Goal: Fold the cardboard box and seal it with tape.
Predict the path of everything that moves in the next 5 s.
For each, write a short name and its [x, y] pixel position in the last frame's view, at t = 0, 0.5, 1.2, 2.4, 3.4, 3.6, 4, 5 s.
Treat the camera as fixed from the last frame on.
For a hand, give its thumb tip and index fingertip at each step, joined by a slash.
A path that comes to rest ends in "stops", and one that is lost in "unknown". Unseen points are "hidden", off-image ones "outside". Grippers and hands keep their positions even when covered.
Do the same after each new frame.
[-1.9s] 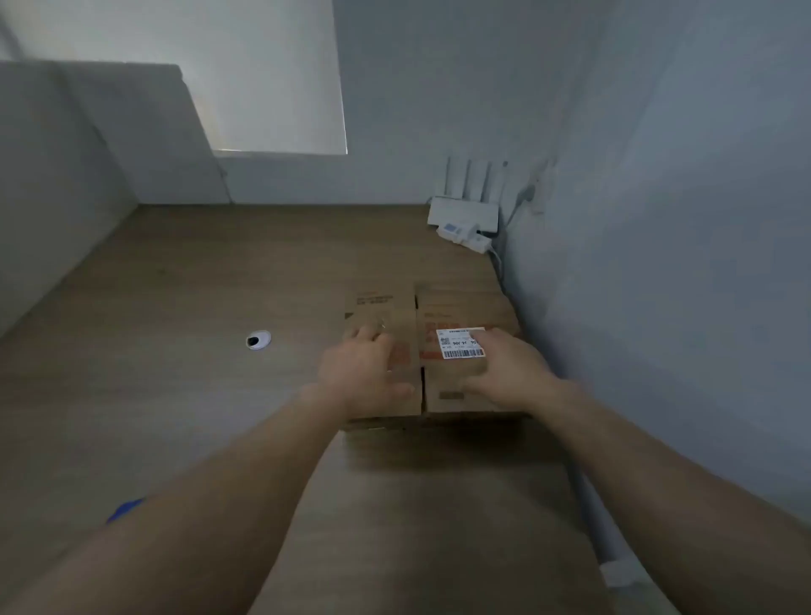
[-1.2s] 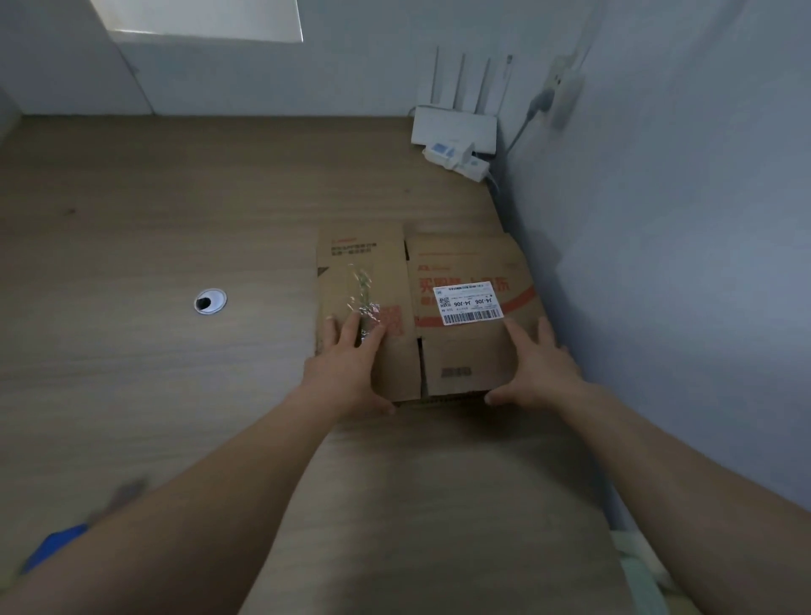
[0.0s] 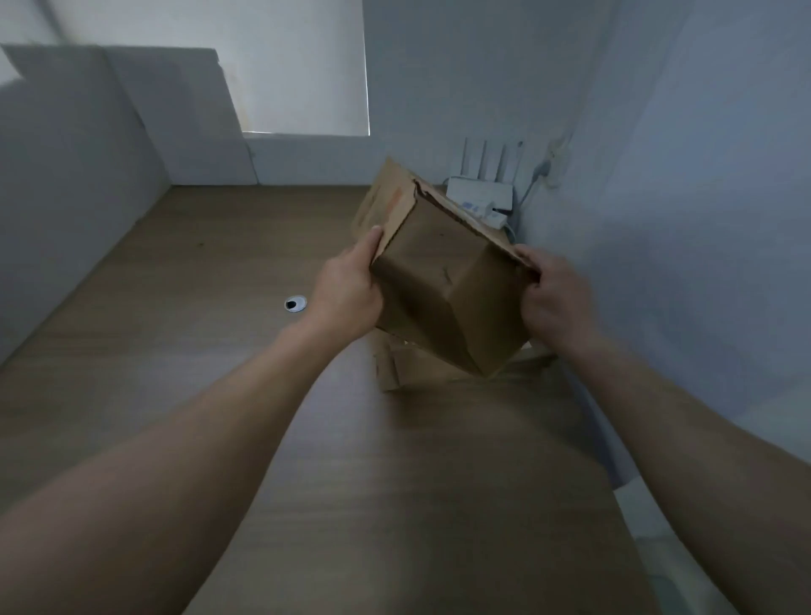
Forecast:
small brown cardboard box: [444, 273] [366, 399] [377, 423] [335, 459] [324, 461] [319, 463] [325, 461] [329, 471]
blue tape dispenser with tape roll: [183, 469] [183, 469] [183, 469] [183, 469] [183, 469] [183, 469] [188, 475] [308, 408]
left hand: [368, 274]/[375, 225] [260, 344]/[278, 336] [345, 380]/[322, 382] [304, 465]/[251, 367] [279, 446]/[287, 414] [273, 441]/[280, 423] [199, 501]/[169, 492] [279, 447]/[282, 420]
right hand: [534, 277]/[512, 247] [471, 304]/[477, 321] [415, 356]/[426, 378] [378, 458]/[431, 359] [366, 408]/[387, 373] [360, 416]/[387, 373] [360, 416]/[385, 374] [383, 408]/[381, 384]

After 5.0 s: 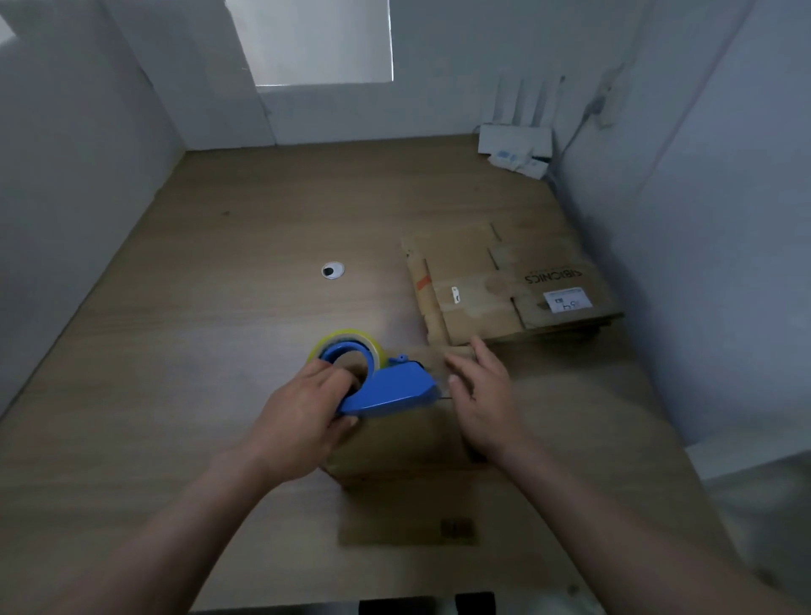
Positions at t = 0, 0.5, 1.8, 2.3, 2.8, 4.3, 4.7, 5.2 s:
blue tape dispenser with tape roll: [370, 378] [373, 381] [391, 380] [400, 383] [397, 383] [267, 425] [273, 426] [285, 444]
left hand: [356, 419]/[356, 392] [353, 427]/[356, 399] [403, 357]/[379, 370] [413, 361]/[390, 373] [416, 358]/[388, 372] [284, 377]/[274, 378] [282, 380]/[272, 381] [292, 403]/[279, 403]
right hand: [453, 376]/[447, 351] [441, 383]/[432, 349] [495, 384]/[478, 381] [480, 410]/[472, 428] [473, 376]/[461, 402] [466, 377]/[460, 412] [468, 377]/[459, 413] [466, 378]/[462, 388]

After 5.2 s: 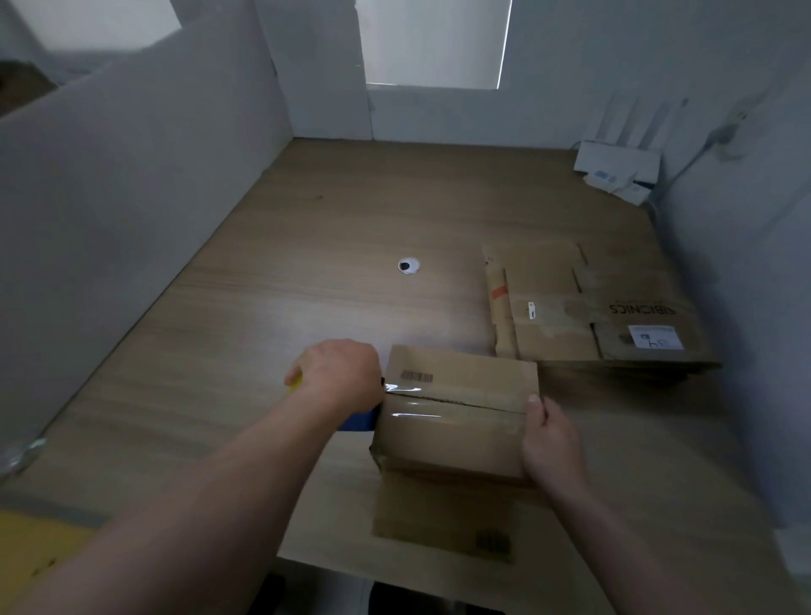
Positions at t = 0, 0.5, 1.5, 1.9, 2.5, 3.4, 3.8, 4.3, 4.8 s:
small brown cardboard box: [456, 431] [453, 426] [430, 425] [436, 416] [451, 419] [451, 419] [451, 419] [443, 402] [440, 414]
blue tape dispenser with tape roll: [355, 416] [345, 361] [335, 320] [345, 315] [375, 309] [343, 313] [355, 318] [352, 319] [300, 322]
left hand: [363, 380]/[352, 377] [351, 341]/[327, 347] [339, 296]/[310, 307] [350, 284]/[317, 304] [372, 291]/[333, 305] [346, 291]/[327, 315] [359, 295]/[347, 313] [358, 295]/[346, 313] [305, 301]/[284, 325]
right hand: [534, 393]/[526, 402] [514, 411]/[551, 366] [415, 428]/[425, 350] [408, 487]/[397, 400] [455, 314]/[435, 300] [499, 304]/[495, 319] [490, 307]/[485, 320] [481, 301]/[495, 277] [439, 340]/[448, 306]

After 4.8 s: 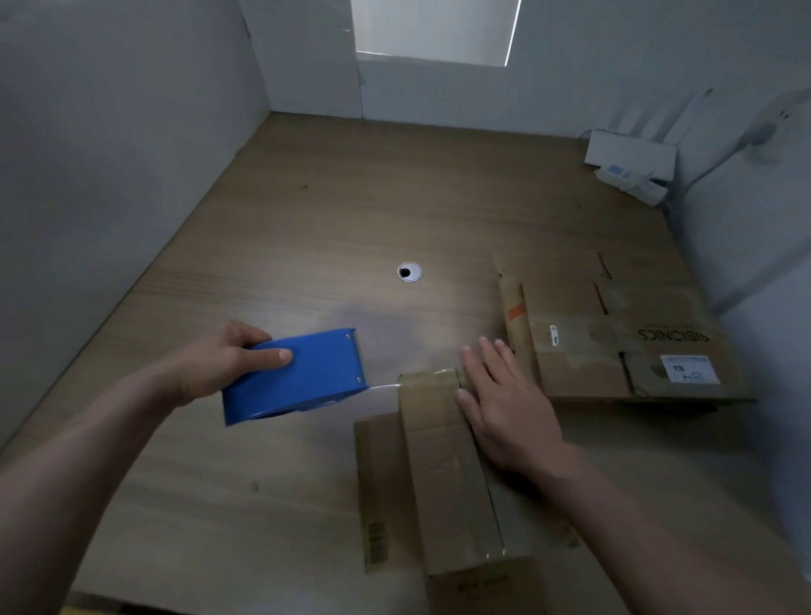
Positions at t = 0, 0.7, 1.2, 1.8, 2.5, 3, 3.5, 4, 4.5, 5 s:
small brown cardboard box: [463, 476] [464, 476] [466, 473] [464, 471] [442, 466] [432, 471] [431, 464] [444, 457] [442, 452] [457, 471]
blue tape dispenser with tape roll: [295, 377] [352, 381] [376, 394] [334, 388] [327, 393] [288, 384] [289, 386] [251, 414] [271, 416] [312, 410]
left hand: [301, 355]/[274, 377] [363, 353]/[329, 362] [374, 352]/[372, 348] [342, 364]/[310, 380] [328, 366]/[292, 395] [280, 355]/[241, 391] [282, 357]/[244, 394] [242, 381]/[190, 429] [265, 382]/[212, 427] [311, 385]/[270, 403]
right hand: [460, 386]/[468, 342] [458, 387]/[468, 342] [458, 386]/[468, 343] [460, 387]/[470, 344] [428, 360]/[453, 363] [439, 344]/[469, 328] [457, 411]/[491, 349] [413, 470]/[449, 381] [403, 471]/[462, 394] [442, 402]/[444, 362]

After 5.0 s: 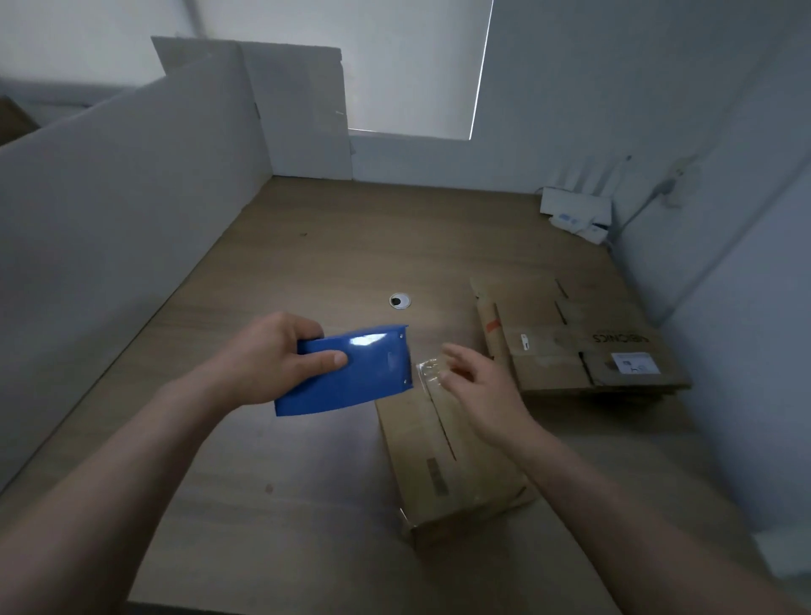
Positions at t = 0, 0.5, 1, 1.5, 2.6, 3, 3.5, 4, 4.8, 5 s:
blue tape dispenser with tape roll: [345, 370] [373, 360] [392, 354] [346, 360] [339, 379] [295, 394] [331, 390] [341, 387] [295, 453] [297, 451]
left hand: [345, 350]/[313, 366] [374, 342]/[337, 354] [396, 333]/[353, 351] [355, 334]/[319, 362] [346, 354]/[310, 380] [305, 370]/[277, 393] [344, 364]/[315, 374] [345, 372]/[323, 379] [304, 475]/[287, 471] [306, 476]/[285, 459]
right hand: [441, 371]/[440, 345] [440, 352]/[425, 352] [445, 353]/[444, 356] [464, 341]/[466, 346] [436, 373]/[432, 344] [436, 373]/[430, 345] [434, 375]/[431, 345] [435, 376]/[430, 347] [454, 388]/[461, 358] [455, 390]/[464, 359]

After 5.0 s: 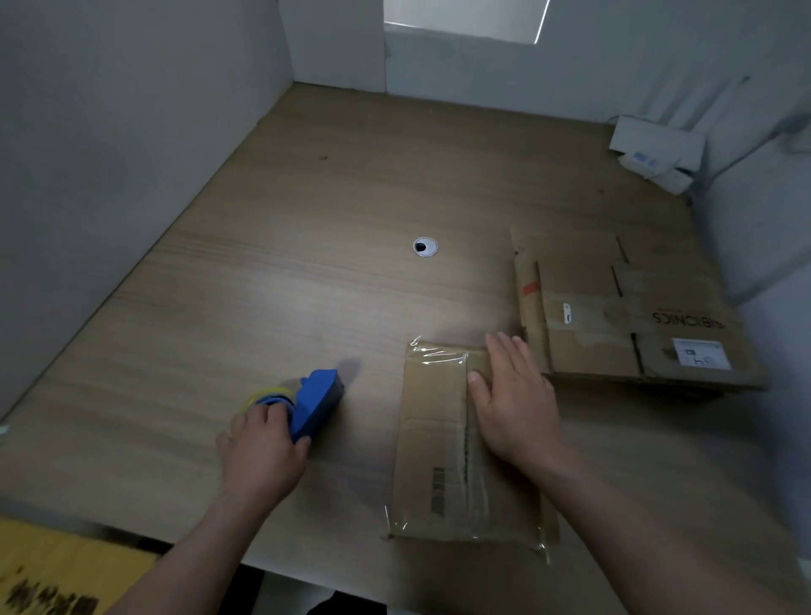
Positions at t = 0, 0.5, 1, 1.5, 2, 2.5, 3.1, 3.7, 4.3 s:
small brown cardboard box: [466, 444] [465, 448] [459, 445] [466, 442] [465, 445] [472, 443] [472, 443] [466, 459] [470, 474]
left hand: [302, 435]/[281, 414] [460, 350]/[450, 349] [423, 325]/[427, 356] [466, 483]/[432, 402] [467, 553]/[438, 414] [471, 538]/[424, 414] [464, 543]/[446, 423] [437, 438]/[409, 392] [461, 436]/[447, 365]
right hand: [474, 369]/[490, 331] [475, 369]/[481, 350] [503, 341]/[487, 355] [532, 344]/[531, 332] [479, 545]/[501, 441] [519, 505]/[549, 474] [507, 512]/[540, 459] [509, 456]/[558, 390] [519, 447]/[552, 432]

